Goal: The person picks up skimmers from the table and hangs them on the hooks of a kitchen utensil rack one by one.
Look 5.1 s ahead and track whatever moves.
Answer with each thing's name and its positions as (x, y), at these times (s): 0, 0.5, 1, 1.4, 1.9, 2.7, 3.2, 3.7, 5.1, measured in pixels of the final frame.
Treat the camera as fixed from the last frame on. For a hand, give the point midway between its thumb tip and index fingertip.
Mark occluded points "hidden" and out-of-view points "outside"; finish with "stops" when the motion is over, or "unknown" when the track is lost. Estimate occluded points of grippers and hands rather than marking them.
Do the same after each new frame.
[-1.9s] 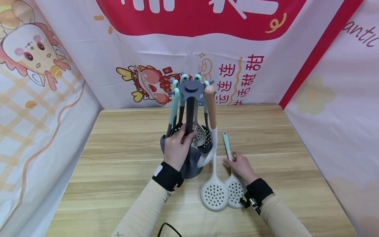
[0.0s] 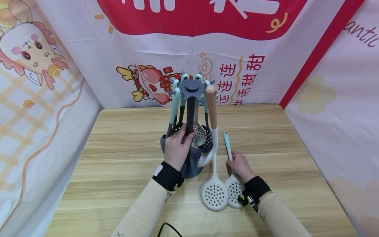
white skimmer with mint handle: (232, 172) (234, 170) (235, 169) (236, 168) (238, 166) (237, 163) (235, 161) (233, 159) (231, 154)
right hand: (226, 157) (228, 155) (230, 152) (232, 150) (233, 149) (231, 146) (230, 144) (229, 144) (225, 142)

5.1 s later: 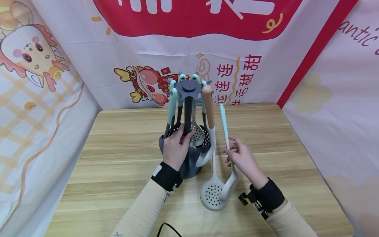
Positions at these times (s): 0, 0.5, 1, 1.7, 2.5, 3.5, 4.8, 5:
white skimmer with mint handle: (229, 154) (228, 152) (228, 150) (227, 147) (226, 146) (220, 146) stops
right hand: (223, 142) (223, 141) (223, 139) (221, 139) (220, 141) (214, 145) stops

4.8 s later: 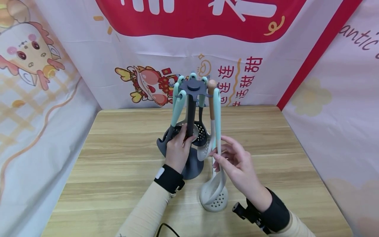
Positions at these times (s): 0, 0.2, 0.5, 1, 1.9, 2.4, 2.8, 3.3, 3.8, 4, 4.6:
white skimmer with mint handle: (219, 147) (218, 147) (219, 148) (218, 147) (214, 145) (216, 140) (217, 137) (215, 135) (214, 133) stops
right hand: (214, 146) (213, 146) (213, 146) (211, 147) (208, 146) (210, 141) (211, 138) (209, 136) (208, 136) stops

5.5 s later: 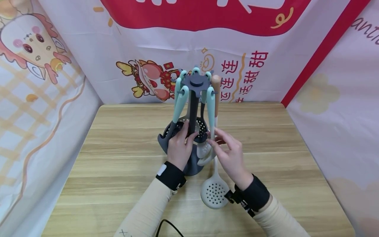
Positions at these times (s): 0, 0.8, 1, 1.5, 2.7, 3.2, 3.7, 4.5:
right hand: (207, 135) (216, 137) (221, 136) (221, 139) (213, 154) (213, 155) (213, 157) (209, 159)

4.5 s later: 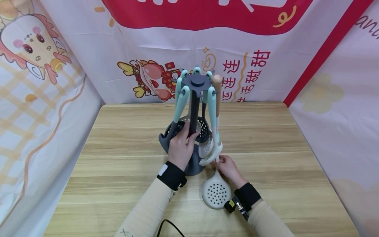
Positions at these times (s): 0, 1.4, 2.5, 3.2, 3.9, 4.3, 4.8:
white skimmer with mint handle: (217, 173) (218, 172) (225, 172) (226, 167) (227, 162) (228, 159) (227, 155)
right hand: (211, 159) (212, 160) (218, 158) (221, 155) (223, 151) (224, 149) (223, 147)

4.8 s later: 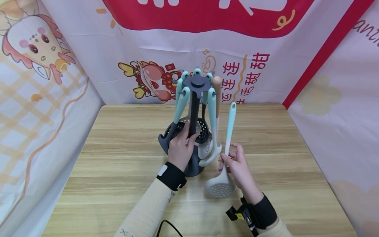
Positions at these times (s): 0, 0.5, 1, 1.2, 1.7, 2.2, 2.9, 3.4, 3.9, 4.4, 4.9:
white skimmer with mint handle: (226, 156) (227, 152) (227, 150) (227, 150) (216, 152) (208, 152) (202, 151) (203, 151) (203, 151) (202, 148) (202, 142)
right hand: (222, 148) (221, 147) (221, 148) (220, 148) (208, 157) (201, 158) (196, 156) stops

